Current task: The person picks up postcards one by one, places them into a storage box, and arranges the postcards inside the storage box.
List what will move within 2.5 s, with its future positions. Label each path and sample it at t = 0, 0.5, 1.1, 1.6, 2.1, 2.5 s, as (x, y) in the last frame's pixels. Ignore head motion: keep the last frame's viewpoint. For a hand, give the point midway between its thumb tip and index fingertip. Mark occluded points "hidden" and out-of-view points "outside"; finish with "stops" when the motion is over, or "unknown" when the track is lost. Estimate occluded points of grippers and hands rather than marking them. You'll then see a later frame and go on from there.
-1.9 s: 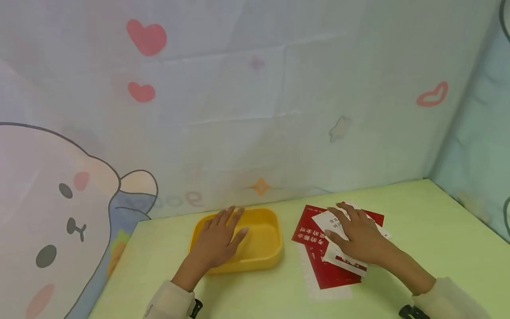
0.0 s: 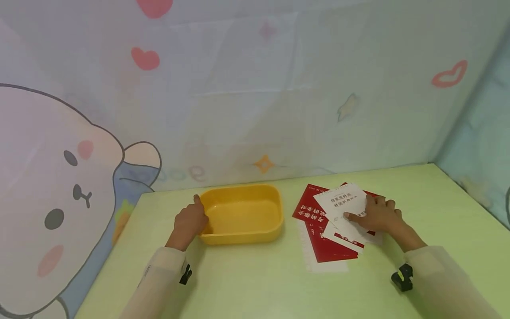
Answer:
right hand: (356, 205) (357, 206) (359, 204) (360, 206) (362, 203) (355, 194)

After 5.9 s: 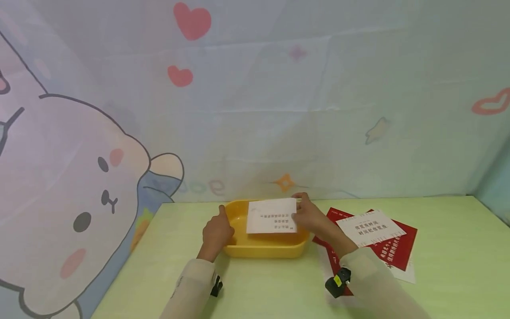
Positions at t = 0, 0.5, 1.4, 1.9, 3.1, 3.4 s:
white postcard with three lines of small text: (273, 216) (266, 222) (261, 226) (260, 230) stops
right hand: (297, 201) (289, 208) (283, 219) (283, 227) (280, 206) (293, 196)

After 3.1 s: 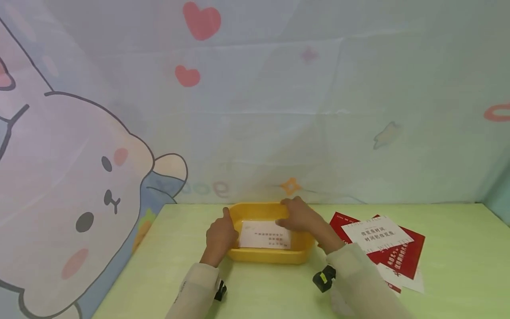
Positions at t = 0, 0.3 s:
right hand: (285, 209) (298, 199)

